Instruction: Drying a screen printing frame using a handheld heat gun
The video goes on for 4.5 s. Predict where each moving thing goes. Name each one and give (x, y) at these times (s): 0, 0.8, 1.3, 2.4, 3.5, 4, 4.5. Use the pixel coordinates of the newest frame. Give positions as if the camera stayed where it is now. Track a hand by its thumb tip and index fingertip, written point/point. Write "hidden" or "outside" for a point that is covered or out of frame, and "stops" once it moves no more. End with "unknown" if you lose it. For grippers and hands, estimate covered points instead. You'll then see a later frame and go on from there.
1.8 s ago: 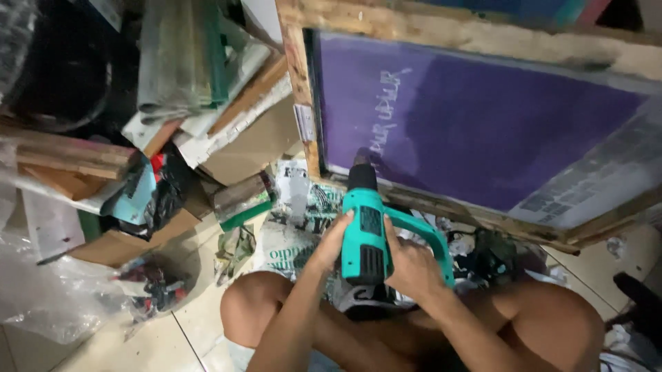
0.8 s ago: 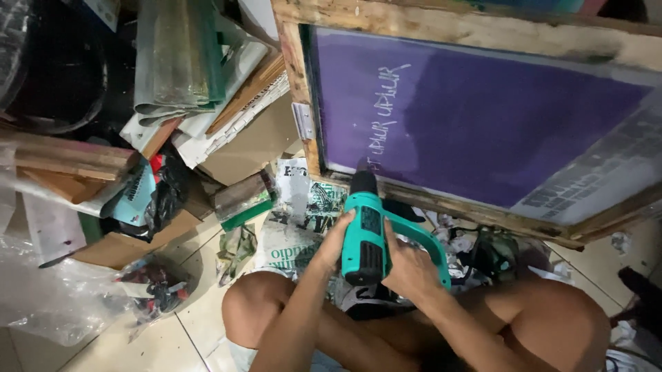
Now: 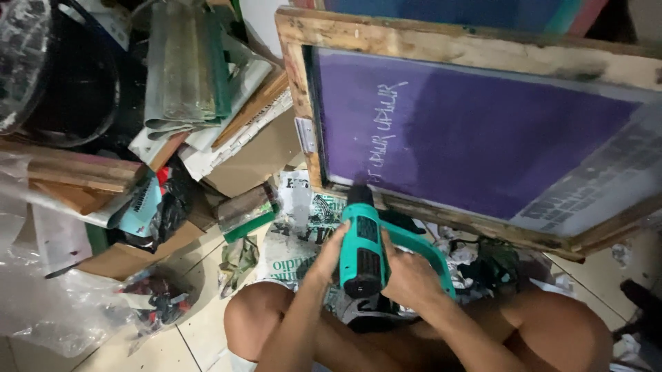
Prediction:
left hand: (347, 219)/(366, 226) (361, 214)/(359, 208) (343, 222)/(362, 227) (359, 210)/(361, 218) (365, 209)/(352, 212) (350, 212)/(340, 226) (345, 215)/(340, 229)
right hand: (367, 276)/(382, 226) (390, 281)/(387, 224) (371, 280)/(381, 225) (391, 276)/(381, 223) (372, 278)/(380, 228) (359, 275)/(365, 232) (357, 275)/(363, 243)

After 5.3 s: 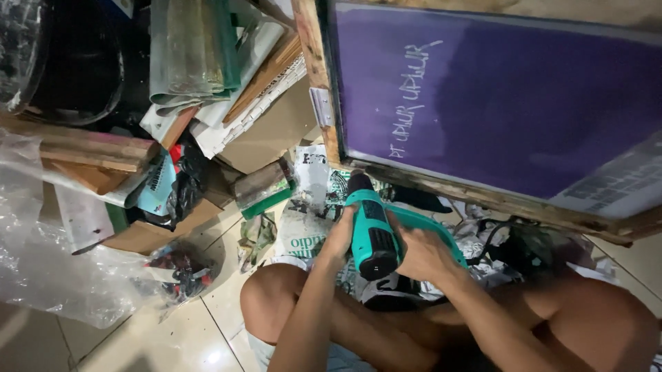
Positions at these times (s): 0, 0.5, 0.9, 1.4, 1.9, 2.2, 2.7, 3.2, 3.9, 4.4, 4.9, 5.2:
teal heat gun: (370, 227) (368, 225) (359, 221) (348, 215) (350, 219) (351, 220) (351, 220) (351, 220) (352, 222) (350, 220) (345, 216) (344, 216)
left hand: (365, 194)/(363, 212) (363, 194)/(364, 212) (358, 192)/(357, 210) (340, 194)/(348, 205) (335, 198)/(346, 210) (333, 197)/(343, 209) (334, 199)/(345, 212) (338, 198)/(348, 210) (337, 199)/(348, 212) (335, 201)/(347, 209) (329, 196)/(341, 203) (328, 198)/(341, 205)
right hand: (378, 259)/(384, 226) (373, 253)/(390, 246) (379, 260)/(376, 217) (359, 244)/(365, 220) (358, 248)/(368, 222) (362, 252)/(370, 219) (357, 249)/(367, 222) (365, 257)/(370, 219) (370, 256)/(371, 210) (371, 252)/(369, 207) (362, 242)/(363, 201) (366, 246)/(365, 202)

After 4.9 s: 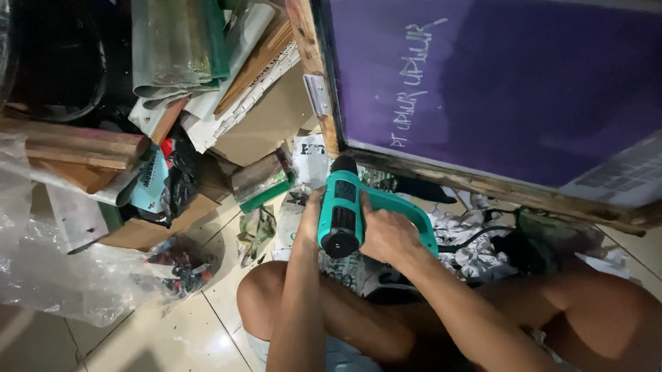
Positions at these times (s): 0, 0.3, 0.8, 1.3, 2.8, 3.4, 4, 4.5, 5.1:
teal heat gun: (342, 208) (341, 208) (342, 212) (341, 222) (353, 213) (344, 212) (341, 221) (353, 211) (397, 219)
left hand: (325, 187)/(339, 194) (325, 189)/(339, 196) (330, 188)/(342, 199) (334, 193)/(347, 199) (338, 191)/(351, 201) (331, 188)/(345, 199) (329, 193)/(343, 205) (344, 178)/(355, 192) (345, 187)/(372, 188)
right hand: (359, 236)/(360, 193) (364, 240)/(362, 194) (365, 258)/(361, 207) (377, 256)/(377, 225) (385, 254)/(396, 222) (376, 252)/(387, 220) (378, 254)/(381, 224) (410, 264)/(404, 220) (388, 269)/(395, 231)

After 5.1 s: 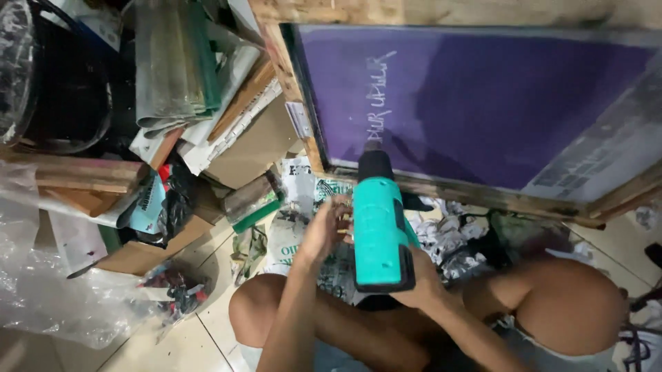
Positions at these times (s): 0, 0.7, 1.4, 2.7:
teal heat gun: (380, 225) (359, 217) (375, 227) (409, 232)
left hand: (328, 196)/(354, 197) (328, 193)/(336, 196) (339, 201)/(340, 198) (343, 157)/(351, 154)
right hand: (374, 272)/(378, 236) (375, 262)/(370, 237) (399, 258)/(399, 243) (433, 235)/(412, 239)

